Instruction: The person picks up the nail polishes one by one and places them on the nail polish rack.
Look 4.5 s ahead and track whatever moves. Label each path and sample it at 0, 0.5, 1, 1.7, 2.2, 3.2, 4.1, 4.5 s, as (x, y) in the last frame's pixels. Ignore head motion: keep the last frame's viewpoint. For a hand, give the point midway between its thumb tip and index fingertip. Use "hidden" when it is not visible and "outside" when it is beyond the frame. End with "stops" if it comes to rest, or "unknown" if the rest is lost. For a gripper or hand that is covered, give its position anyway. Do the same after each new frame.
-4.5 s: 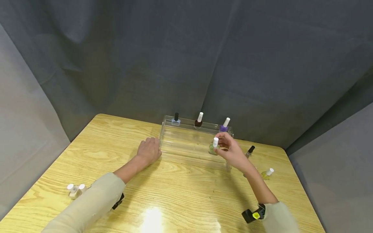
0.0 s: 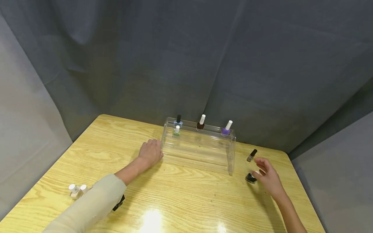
black nail polish with white cap: (252, 177) (252, 177) (252, 177) (249, 172) (238, 160) (210, 138) (199, 135) hidden
right hand: (256, 164) (255, 169) (257, 173) (254, 168) (244, 157) (216, 135) (206, 133) unknown

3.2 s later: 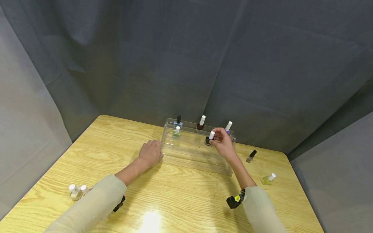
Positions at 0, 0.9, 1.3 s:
black nail polish with white cap: (210, 138) (199, 136) hidden
right hand: (216, 136) (206, 134) unknown

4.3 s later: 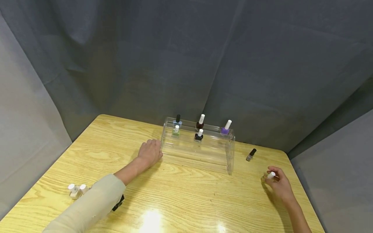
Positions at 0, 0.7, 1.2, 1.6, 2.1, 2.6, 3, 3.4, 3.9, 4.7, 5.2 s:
yellow nail polish with white cap: (268, 177) (265, 176) (257, 164) (245, 153) (231, 140) (224, 140) stops
right hand: (270, 172) (270, 173) (262, 161) (251, 150) (237, 139) (231, 138) (230, 140) (231, 139) (243, 137) (260, 148) (257, 152)

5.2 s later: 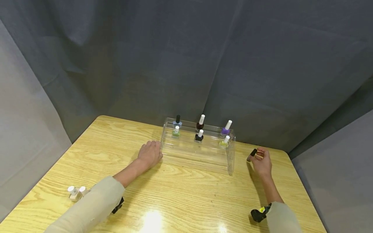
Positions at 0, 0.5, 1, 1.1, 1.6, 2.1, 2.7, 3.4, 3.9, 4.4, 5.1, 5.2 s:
gray nail polish with black cap: (252, 155) (251, 154) (252, 154) (252, 153) (251, 145) (235, 140) (204, 140) (182, 140) (177, 141) (175, 143) stops
right hand: (258, 152) (255, 151) (256, 151) (256, 150) (257, 142) (241, 137) (210, 138) (189, 137) (184, 139) stops

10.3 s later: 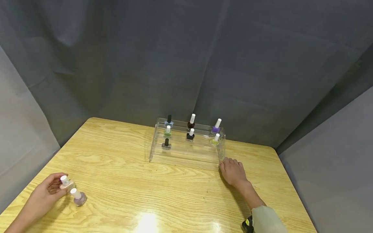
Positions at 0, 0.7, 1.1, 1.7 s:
cream nail polish with white cap: (67, 184) (103, 147) (140, 141) hidden
left hand: (77, 181) (112, 147) (147, 141) unknown

